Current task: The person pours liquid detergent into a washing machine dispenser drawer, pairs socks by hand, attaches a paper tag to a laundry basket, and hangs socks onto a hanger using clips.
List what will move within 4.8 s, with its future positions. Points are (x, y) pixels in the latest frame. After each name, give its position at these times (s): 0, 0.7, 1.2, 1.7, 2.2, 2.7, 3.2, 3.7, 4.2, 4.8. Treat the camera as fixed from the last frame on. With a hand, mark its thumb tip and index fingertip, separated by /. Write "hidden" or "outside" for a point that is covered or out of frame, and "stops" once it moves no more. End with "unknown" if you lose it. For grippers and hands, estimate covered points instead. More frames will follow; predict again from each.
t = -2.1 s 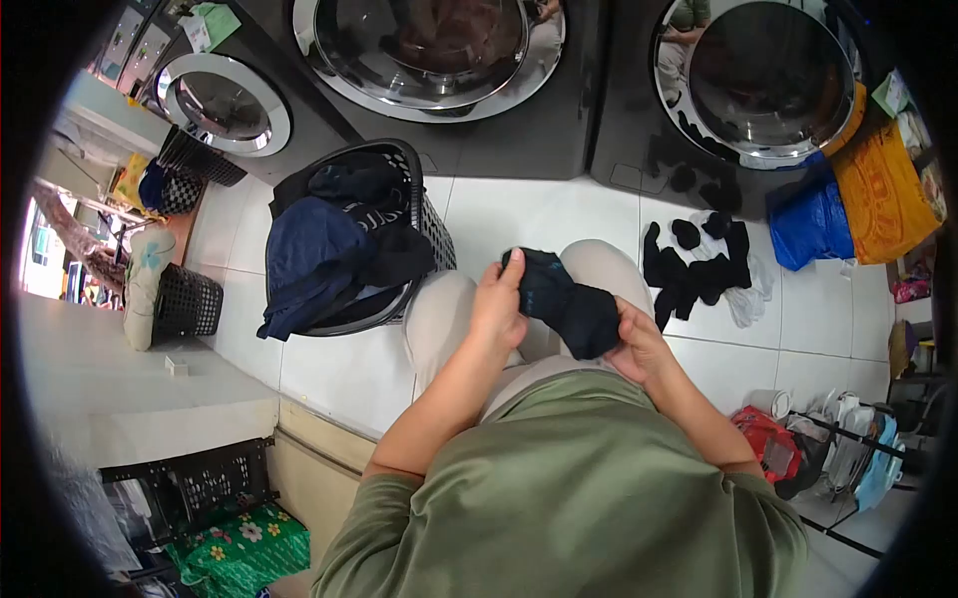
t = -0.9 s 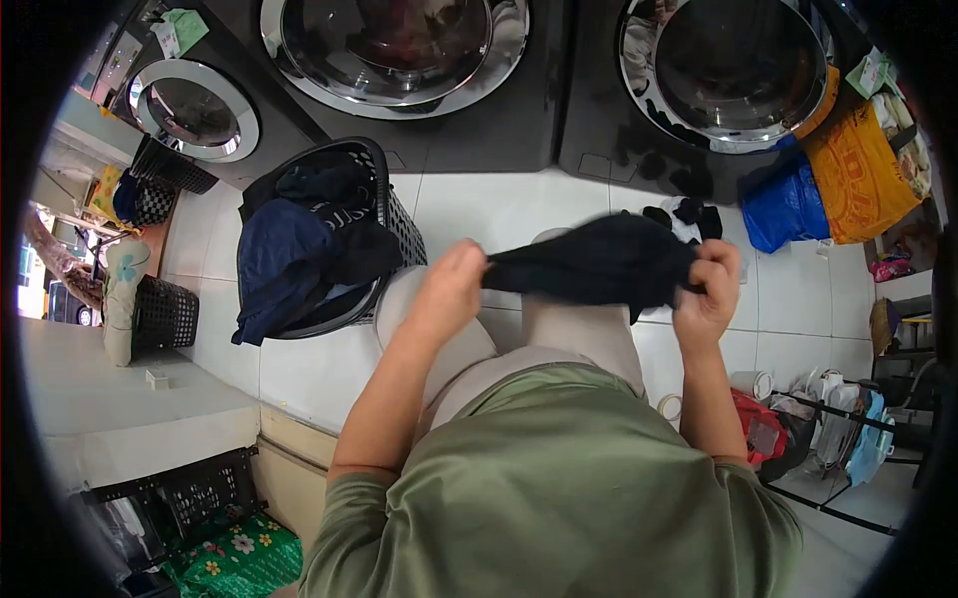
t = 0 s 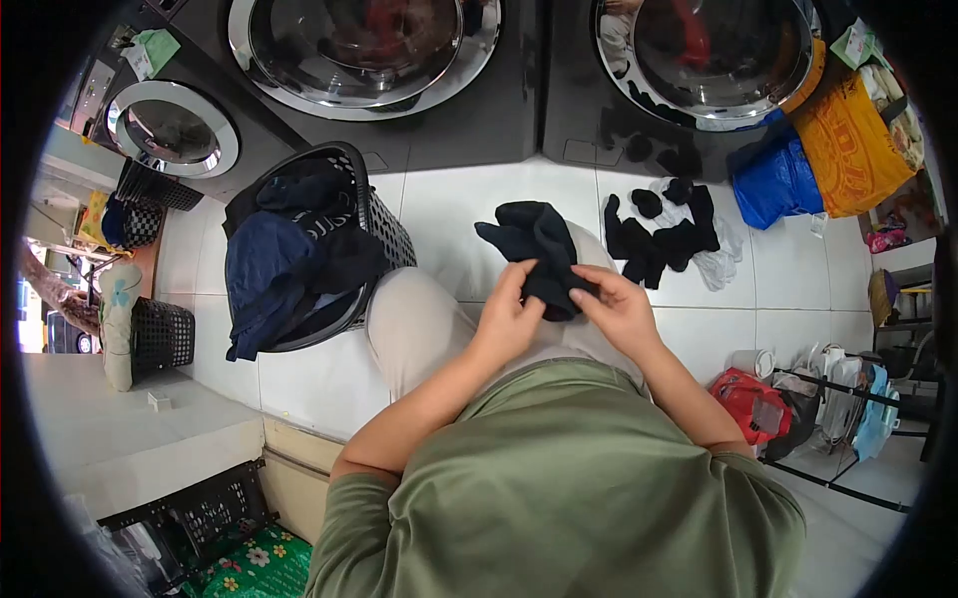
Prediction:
dark navy pair of socks: (539, 254) (524, 245) (520, 244) (538, 260) (540, 259) (541, 280) (493, 209) (277, 212) (295, 196) hidden
left hand: (541, 297)/(536, 270) (519, 267)/(517, 254) (535, 277)/(533, 255) (505, 263)/(524, 250) (546, 264)/(558, 272) (494, 225)/(500, 248) (298, 259)/(297, 255) (295, 295)/(284, 273) (267, 241)/(258, 235) (287, 242)/(269, 222)
right hand: (577, 299)/(573, 272) (555, 275)/(552, 261) (552, 275)/(548, 274) (598, 238)/(586, 236) (553, 299)/(567, 255) (589, 258)/(576, 266) (539, 194)/(510, 178) (292, 214)/(306, 188) (298, 266)/(281, 252) (662, 253)/(666, 254)

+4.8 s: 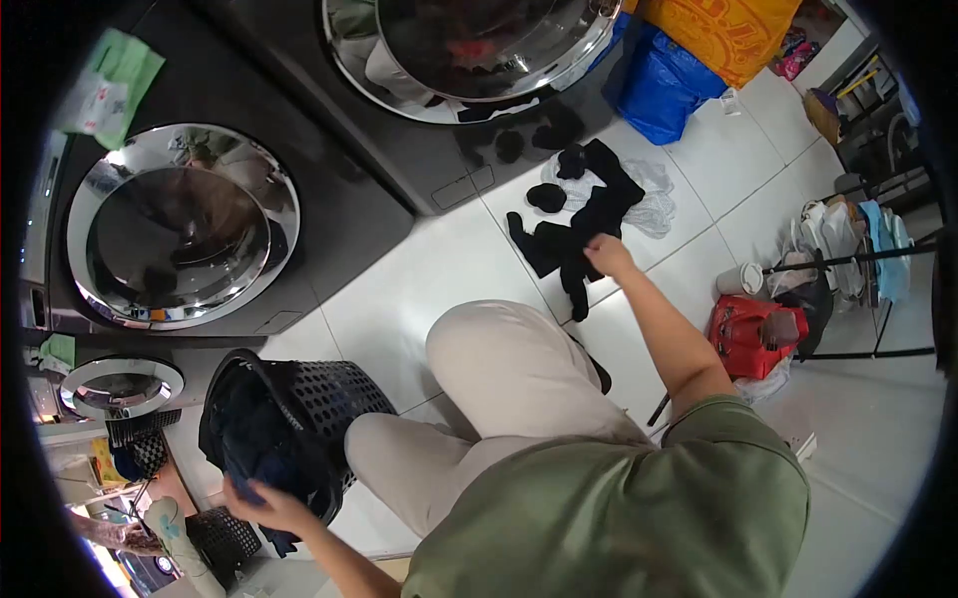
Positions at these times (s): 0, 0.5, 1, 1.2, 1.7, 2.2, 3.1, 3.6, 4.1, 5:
plain black sock: (594, 224) (592, 196) (557, 315) (541, 318) (495, 360) (454, 386) (421, 411) (345, 420) (348, 389) (404, 392)
dark navy sock: (611, 167) (611, 167) (611, 167) (611, 167) (606, 168) (729, 128) (460, 336) (414, 385) stops
plain black sock: (558, 242) (558, 242) (558, 242) (558, 242) (558, 242) (558, 242) (558, 242) (558, 242) (563, 243) (407, 365)
left hand: (248, 482)/(226, 477) (482, 354)/(477, 327) (523, 353)/(503, 337) (506, 368)/(488, 353) (462, 425)/(447, 410) (414, 438)/(402, 425) (371, 453)/(372, 442) (294, 464)/(294, 431) (313, 428)/(313, 401) (407, 425)/(399, 415)
right hand: (583, 250)/(590, 246) (595, 193)/(597, 196) (544, 305)/(529, 290) (540, 290)/(525, 281) (614, 183)/(628, 180) (677, 147)/(683, 135) (496, 420)/(488, 397) (516, 413)/(513, 390) (578, 259)/(582, 254) (420, 458)/(411, 414)

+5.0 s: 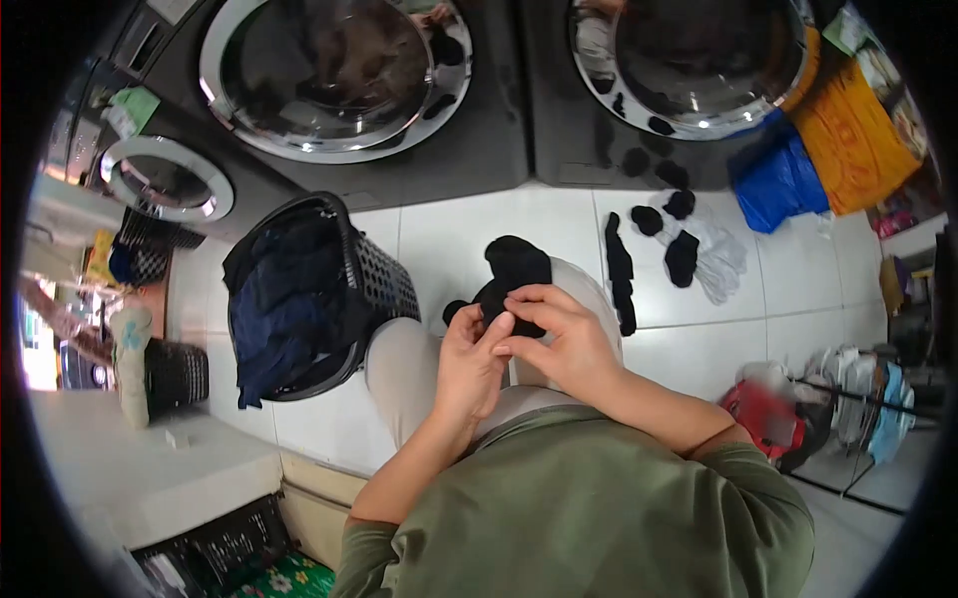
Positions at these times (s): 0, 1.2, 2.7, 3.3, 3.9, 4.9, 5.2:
plain black sock: (512, 287) (297, 342) hidden hidden hidden (231, 309) (231, 309)
dark navy sock: (454, 311) (454, 311) (494, 310) (548, 320) (556, 331) (592, 283) (585, 292)
plain black sock: (519, 269) (325, 309) hidden hidden hidden (230, 299) (230, 299)
dark navy sock: (681, 259) (681, 259) (681, 259) (685, 240) (577, 295) (571, 286) (561, 298)
left hand: (504, 315)/(495, 305) (341, 360)/(300, 352) (520, 334)/(523, 341) (543, 351)/(534, 319) (529, 332)/(530, 325) (544, 338)/(541, 334) (508, 303)/(513, 306)
right hand: (508, 347)/(519, 304) (376, 364)/(347, 337) (630, 265)/(631, 263) (703, 223)/(710, 210) (626, 243)/(623, 235) (560, 339)/(563, 326) (584, 310)/(574, 287)

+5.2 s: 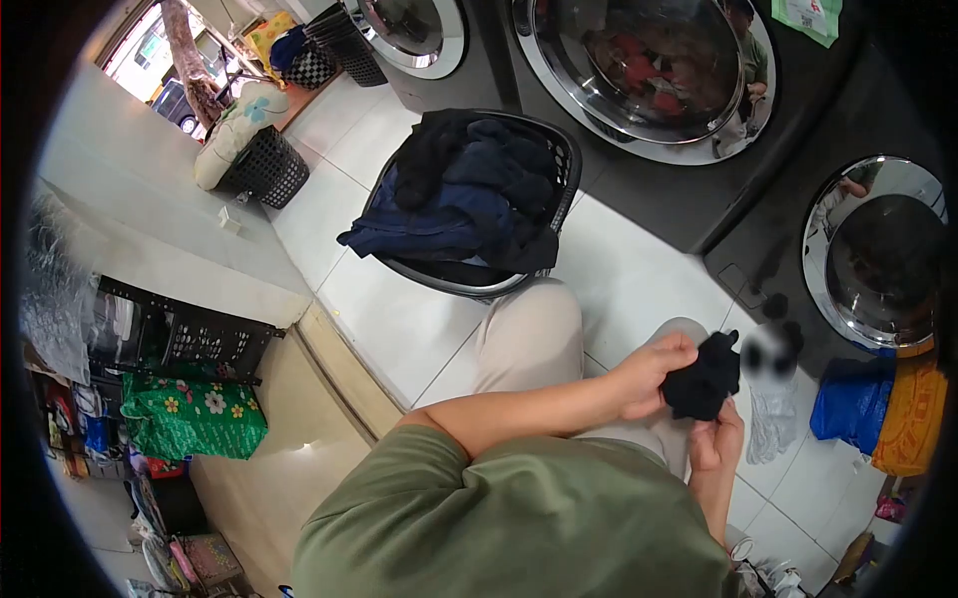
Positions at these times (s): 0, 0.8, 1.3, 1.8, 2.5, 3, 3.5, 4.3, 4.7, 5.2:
dark navy sock: (700, 378) (506, 144) hidden hidden hidden hidden hidden hidden hidden hidden
dark navy sock: (707, 372) (452, 130) hidden hidden hidden hidden hidden hidden hidden hidden
black sock with red logo: hidden hidden (707, 392) (789, 380) (726, 362) (740, 361) (731, 376) (718, 378) (723, 371) (723, 387)
black ankle sock: (732, 357) (732, 357) (732, 357) (732, 357) (732, 357) (732, 357) (732, 357) (723, 362) (729, 391) (730, 387)
left hand: (692, 349)/(692, 354) (447, 175)/(414, 151) (526, 189)/(530, 159) (753, 367)/(750, 357) (694, 321)/(694, 327) (690, 364)/(693, 321) (675, 367)/(681, 327) (669, 352)/(669, 348) (675, 356)/(672, 359) (710, 395)/(701, 376)
right hand: (717, 393)/(719, 371) (724, 358)/(722, 334) (692, 402)/(703, 406) (757, 390)/(745, 390) (740, 391)/(728, 387) (732, 392)/(730, 388) (733, 397)/(731, 390) (704, 393)/(708, 382) (745, 397)/(740, 402) (712, 387)/(710, 386)

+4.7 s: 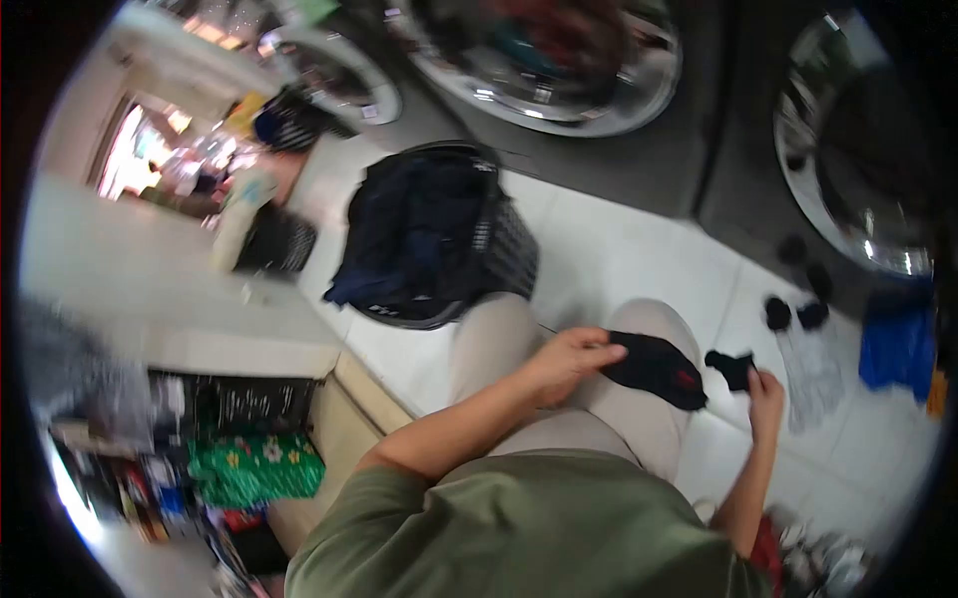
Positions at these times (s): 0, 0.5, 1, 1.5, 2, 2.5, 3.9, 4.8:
black sock with red logo: (656, 368) (659, 369) (672, 369) (676, 372) (688, 378) (693, 417) hidden hidden
black ankle sock: (732, 368) (687, 377) (686, 370) (702, 369) (704, 377) (692, 406) hidden hidden
left hand: (622, 351)/(624, 354) (651, 396)/(642, 373) (656, 373)/(661, 369) (665, 368)/(662, 355) (670, 355)/(675, 361) (678, 372)/(689, 354) (381, 195)/(388, 173) (748, 316)/(783, 267)
right hand: (754, 371)/(752, 376) (672, 380)/(672, 378) (689, 384)/(688, 374) (690, 376)/(690, 371) (693, 382)/(692, 368) (751, 396)/(686, 373) (673, 349)/(671, 340) (777, 324)/(784, 319)

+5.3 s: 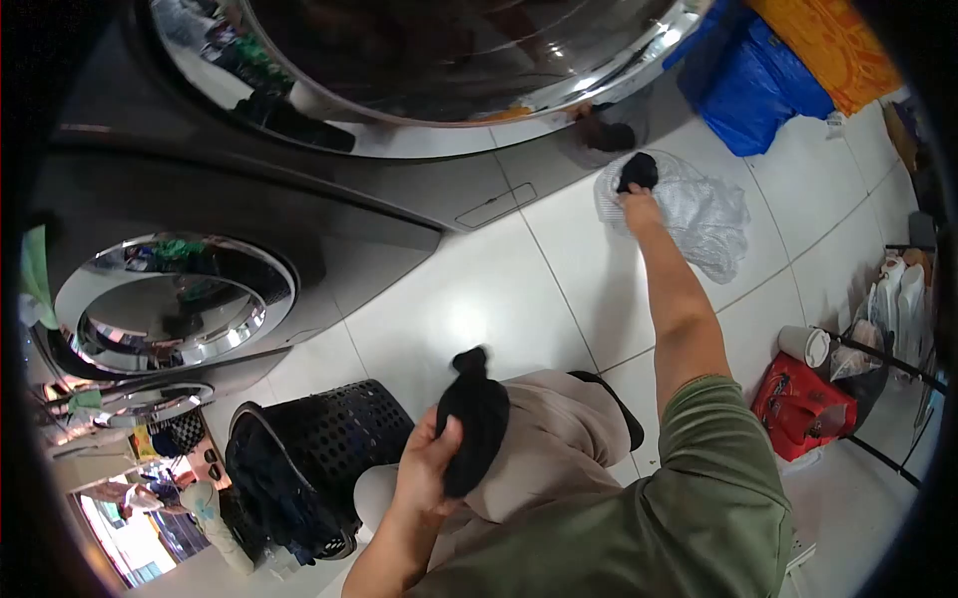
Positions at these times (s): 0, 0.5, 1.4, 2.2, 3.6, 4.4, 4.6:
black sock with grey lettering: (472, 426) (493, 499) (486, 522) (486, 522) (480, 522) (510, 516) (510, 516)
black sock with grey lettering: (639, 172) (664, 312) (439, 527) (463, 459) (464, 450) stops
left hand: (455, 421)/(466, 402) (439, 500)/(413, 472) (381, 515)/(366, 486) (414, 475)/(422, 462) (455, 523)/(435, 507) (413, 472)/(436, 469) (393, 436)/(422, 433)
right hand: (625, 202)/(621, 194) (713, 292)/(686, 240) (535, 499)/(511, 487) (542, 441)/(543, 414) (526, 547)/(521, 534) (559, 467)/(573, 457) (516, 465)/(518, 440)

